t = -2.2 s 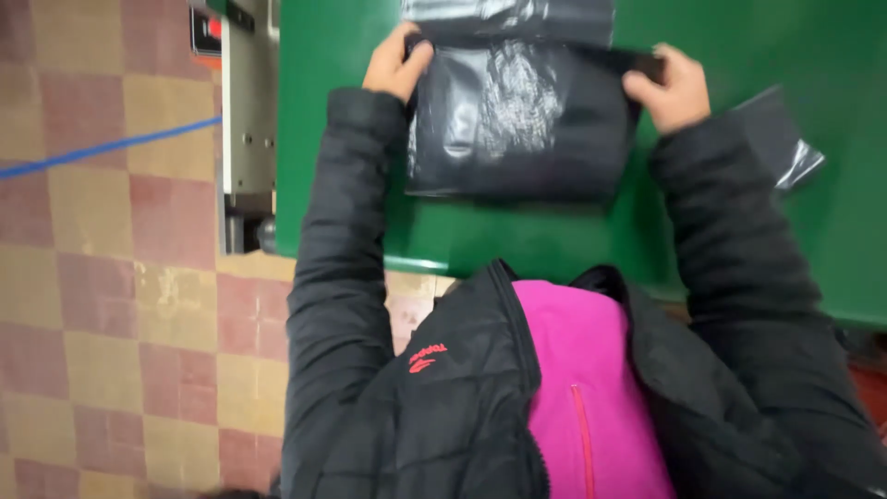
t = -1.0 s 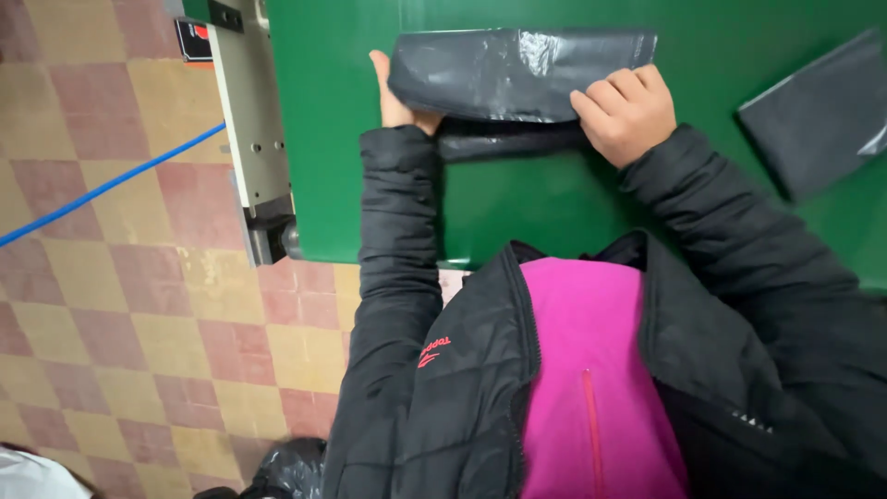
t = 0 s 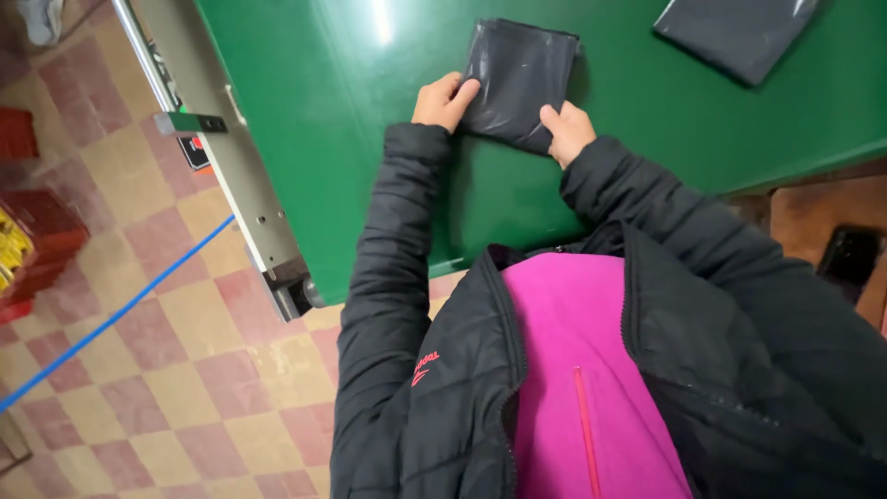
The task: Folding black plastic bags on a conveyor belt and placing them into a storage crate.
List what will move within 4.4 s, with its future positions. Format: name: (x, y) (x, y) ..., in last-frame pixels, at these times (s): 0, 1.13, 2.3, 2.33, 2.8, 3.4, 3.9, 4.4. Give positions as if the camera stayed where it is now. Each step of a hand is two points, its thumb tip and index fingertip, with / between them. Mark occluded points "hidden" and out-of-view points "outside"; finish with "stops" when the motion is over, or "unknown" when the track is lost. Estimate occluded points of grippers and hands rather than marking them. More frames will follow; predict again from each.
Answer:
black plastic bag: (518, 83) (671, 23) outside outside outside hidden hidden hidden
black plastic bag: (735, 25) (682, 25) outside outside hidden hidden hidden hidden
black plastic bag: hidden hidden hidden hidden hidden outside outside (596, 11)
left hand: (470, 80)/(464, 87) outside (773, 116)/(806, 89) (759, 117)/(790, 89) (660, 142)/(667, 119) (611, 153)/(606, 119) (596, 115)/(602, 90) (560, 118)/(573, 102)
right hand: (543, 109)/(532, 102) (709, 13)/outside outside outside outside outside (764, 26)/(838, 5) (847, 12)/(814, 21)

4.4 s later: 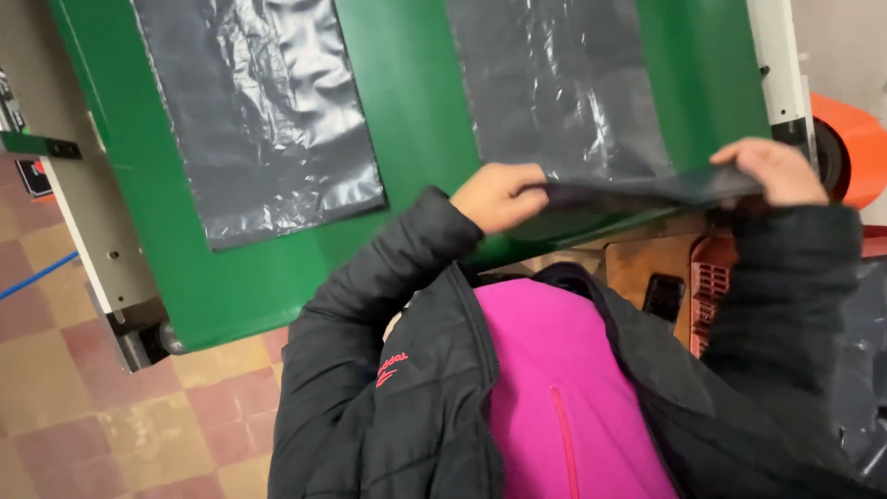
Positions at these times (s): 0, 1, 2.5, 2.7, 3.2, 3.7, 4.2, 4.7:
black plastic bag: (575, 111) (563, 89) (563, 111) (573, 99) (591, 95) (561, 110) (565, 116) (578, 120)
left hand: (539, 195)/(549, 183) (473, 37)/(449, 18) (460, 70)/(518, 82) (441, 77)/(487, 94) (559, 132)/(563, 89) (482, 177)/(489, 153) (516, 113)/(511, 124) (492, 146)/(462, 116)
right hand: (745, 149)/(719, 153) (636, 139)/(659, 119) (599, 72)/(603, 60) (607, 125)/(600, 112) (565, 117)/(581, 64) (551, 145)/(560, 95) (584, 143)/(568, 128) (567, 156)/(575, 144)

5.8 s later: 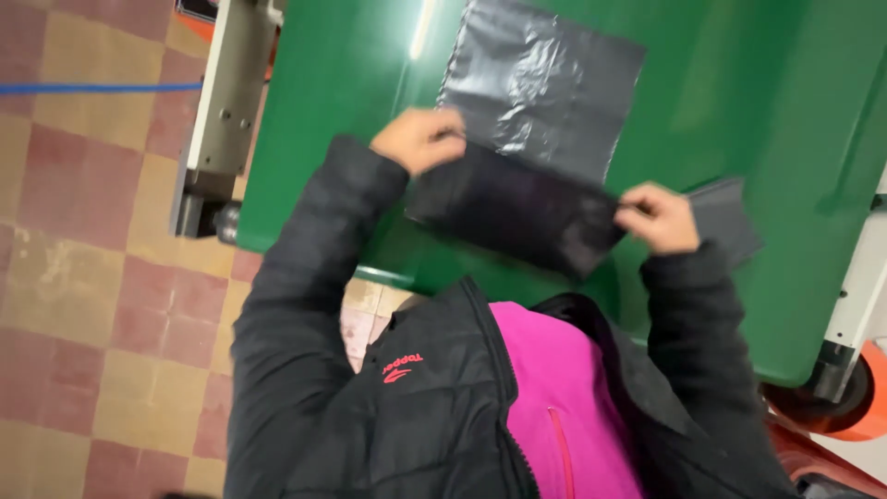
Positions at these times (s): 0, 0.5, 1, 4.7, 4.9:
black plastic bag: (527, 152) (528, 98) (528, 79) hidden hidden
left hand: (461, 142)/(461, 133) (469, 15)/(456, 11) (514, 66)/(520, 62) (597, 275)/(580, 277) (585, 285)/(587, 269)
right hand: (619, 210)/(622, 202) (594, 67)/(610, 42) unknown

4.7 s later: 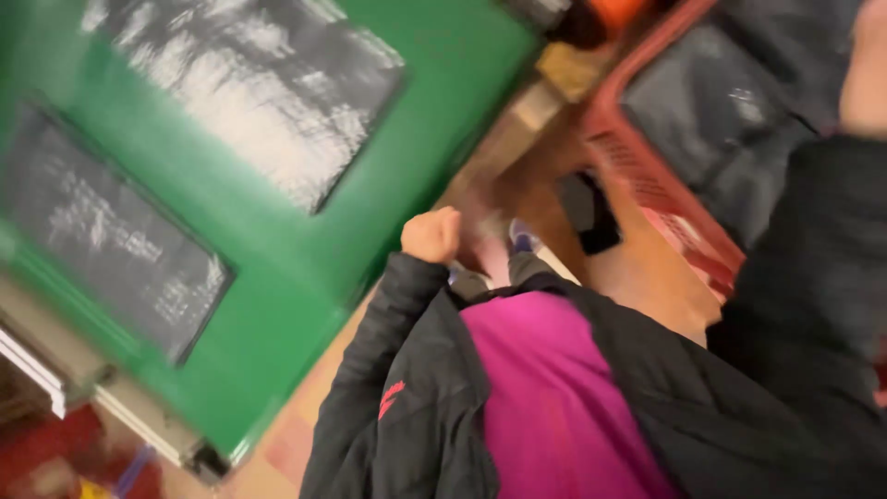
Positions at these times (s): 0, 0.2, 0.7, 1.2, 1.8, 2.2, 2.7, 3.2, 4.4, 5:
black plastic bag: (256, 80) (256, 80) (449, 129) (347, 157) (375, 127) (335, 129) (373, 120) (383, 111) (403, 134) (403, 134)
black plastic bag: (111, 229) (111, 229) (111, 229) (111, 229) (111, 229) (111, 229) (111, 229) (111, 229) outside (29, 354)
left hand: (458, 211)/(449, 226) (466, 225)/(447, 215) (462, 237)/(460, 222) (321, 210)/(327, 206) (314, 118)/(306, 111) (360, 142)/(357, 114) (314, 155)/(327, 146) (393, 185)/(389, 178) (308, 312)/(279, 296) (252, 337)/(249, 329)
right hand: (788, 111)/(795, 96) (545, 148)/(554, 117) (580, 113)/(618, 82) outside/(512, 62) (391, 45)/(368, 1) unknown

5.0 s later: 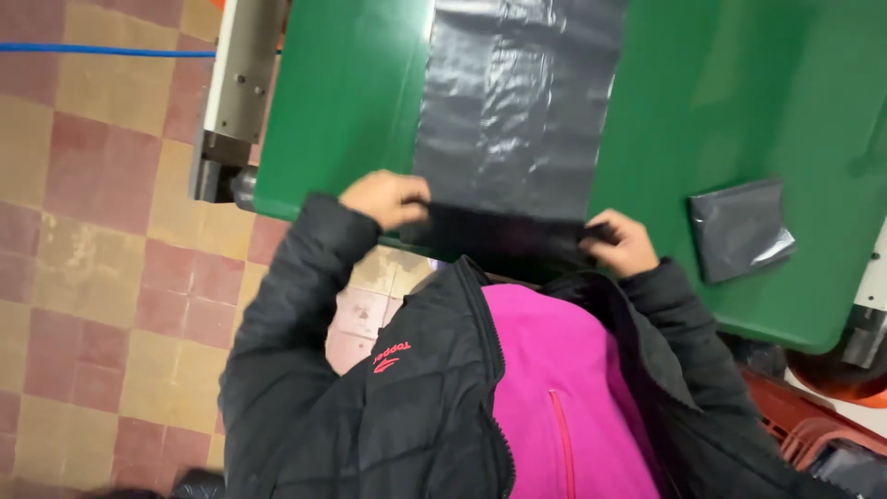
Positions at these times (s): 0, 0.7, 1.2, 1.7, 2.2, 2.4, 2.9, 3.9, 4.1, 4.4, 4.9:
black plastic bag: (740, 229) (740, 229) (740, 229) (740, 229) (740, 229) (740, 229) (737, 177) (807, 242) (809, 317) (814, 358) (772, 345)
black plastic bag: (516, 125) (505, 126) (504, 122) (512, 127) (550, 141) (548, 146) (660, 161) (672, 181) (749, 287) (782, 335) (748, 322)
left hand: (423, 208)/(424, 197) (458, 21)/(445, 9) (418, 51)/(468, 63) (454, 160)/(456, 123) (531, 98)/(529, 134) (552, 126)/(536, 110) (693, 137)/(685, 124) (754, 205)/(787, 198) (819, 297)/(881, 295) (797, 346)/(857, 355) (736, 310)/(798, 325)
right hand: (584, 240)/(588, 227) (569, 60)/(591, 28) (571, 93)/(569, 87) (564, 170)/(562, 156) (539, 203)/(529, 188) (567, 176)/(563, 168) (732, 181)/(757, 184) (750, 218)/(780, 205) (802, 325)/(810, 326) (794, 349)/(809, 345) (773, 343)/(773, 353)

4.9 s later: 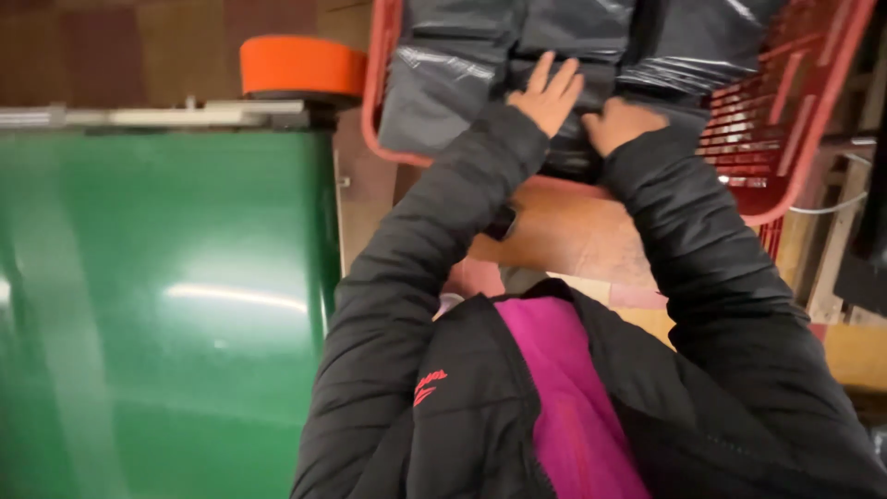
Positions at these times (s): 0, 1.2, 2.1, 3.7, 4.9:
black plastic bag: hidden (133, 104) (355, 170) (339, 184) (333, 179)
left hand: (544, 132)/(577, 74) (355, 289)/(360, 291) (395, 278)/(372, 254) (252, 204)/(301, 176) (312, 200)/(329, 210)
right hand: (589, 111)/(613, 109) (345, 247)/(330, 279) (467, 147)/(494, 130) unknown

